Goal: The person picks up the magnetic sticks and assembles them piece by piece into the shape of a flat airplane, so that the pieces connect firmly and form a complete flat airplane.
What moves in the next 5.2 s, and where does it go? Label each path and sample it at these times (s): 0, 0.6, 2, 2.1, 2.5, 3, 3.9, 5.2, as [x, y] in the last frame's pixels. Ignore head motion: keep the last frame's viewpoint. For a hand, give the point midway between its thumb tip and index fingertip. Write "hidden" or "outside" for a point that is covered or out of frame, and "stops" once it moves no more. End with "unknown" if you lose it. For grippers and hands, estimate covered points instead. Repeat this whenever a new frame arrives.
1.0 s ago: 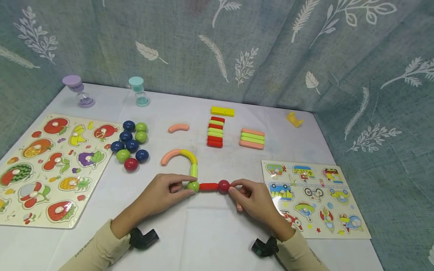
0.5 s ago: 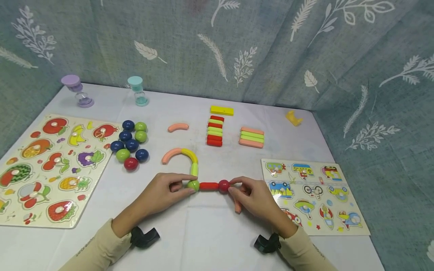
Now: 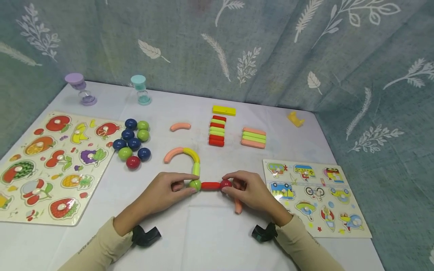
red magnetic ball: [134, 163] [134, 163] [134, 163] [134, 162] [134, 163] [177, 198] [226, 218] [230, 215]
left hand: [189, 184] [190, 183] [126, 163] [127, 163] [128, 164] [171, 198] [224, 220] [194, 187]

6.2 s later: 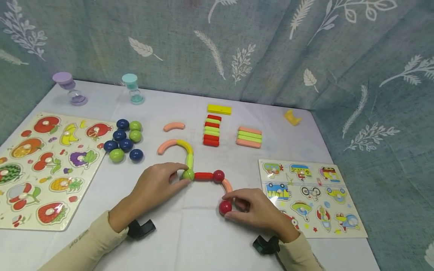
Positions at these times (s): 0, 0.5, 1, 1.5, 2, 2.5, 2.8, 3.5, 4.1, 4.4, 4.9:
long pink magnetic stick: [249, 144] [249, 144] [249, 144] [248, 145] [238, 153] [224, 151] [203, 182] [196, 209] [201, 209] [201, 206] [201, 205]
left hand: [181, 175] [188, 164] [229, 141] [230, 145] [223, 153] [206, 152] [186, 181] [179, 209] [184, 210] [185, 206] [185, 206]

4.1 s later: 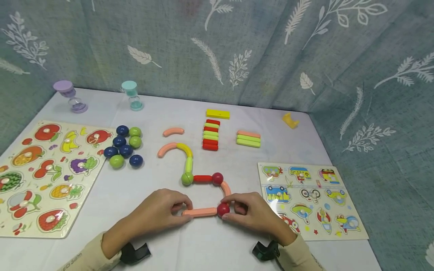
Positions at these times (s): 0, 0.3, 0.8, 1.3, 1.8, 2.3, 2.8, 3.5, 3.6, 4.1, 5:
blue magnetic ball: [136, 160] [136, 160] [136, 160] [136, 160] [136, 160] [135, 160] [151, 177] [176, 206] [178, 207] [182, 207] [182, 207]
left hand: [184, 214] [185, 210] [185, 210] [181, 211] [150, 180] [130, 162] [143, 177] [166, 207] [168, 208] [172, 193] [183, 177]

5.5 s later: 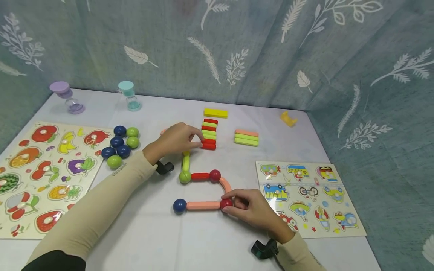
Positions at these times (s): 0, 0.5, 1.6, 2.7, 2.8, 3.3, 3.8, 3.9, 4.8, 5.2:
magnetic stick and ball assembly: [185, 177] [185, 177] [185, 177] [185, 176] [184, 176] [189, 174] [194, 172] stops
long pink magnetic stick: [203, 205] [203, 205] [203, 205] [203, 205] [203, 206] [207, 206] [212, 202] stops
blue magnetic ball: [180, 205] [180, 205] [180, 205] [180, 205] [180, 208] [183, 206] [189, 203] stops
short red magnetic stick: [208, 147] [204, 156] [187, 186] [182, 193] [182, 192] [186, 189] [192, 186] stops
left hand: [195, 145] [193, 153] [181, 190] [176, 187] [175, 181] [177, 176] [182, 174] [179, 173] [194, 141] [198, 145]

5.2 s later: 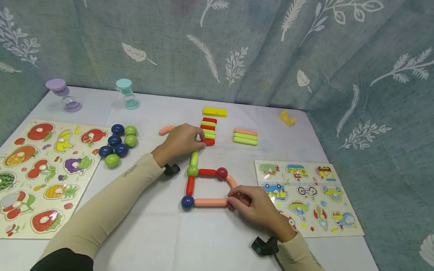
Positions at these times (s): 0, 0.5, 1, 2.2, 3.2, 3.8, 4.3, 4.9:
short red magnetic stick: [207, 142] [202, 141] [154, 158] [162, 154] [167, 159] [165, 158] stops
left hand: [197, 144] [192, 145] [146, 162] [152, 160] [155, 157] [163, 166] [153, 159] [153, 158]
right hand: [221, 198] [220, 197] [200, 181] [164, 142] stops

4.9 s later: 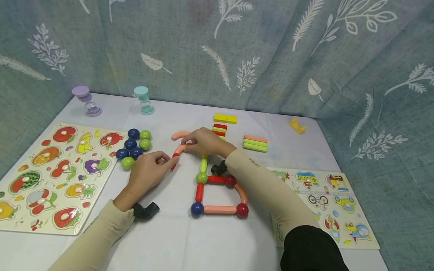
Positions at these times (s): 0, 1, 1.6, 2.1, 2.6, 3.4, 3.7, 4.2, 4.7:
green magnetic ball: [128, 163] [129, 162] [128, 161] [147, 174] [165, 179] [171, 174] stops
left hand: [166, 161] [119, 163] [120, 163] [139, 174] [156, 179] [161, 174] stops
right hand: [175, 147] [176, 148] [199, 145] [174, 155] [165, 166] [166, 165] [165, 166] [166, 179] [165, 174]

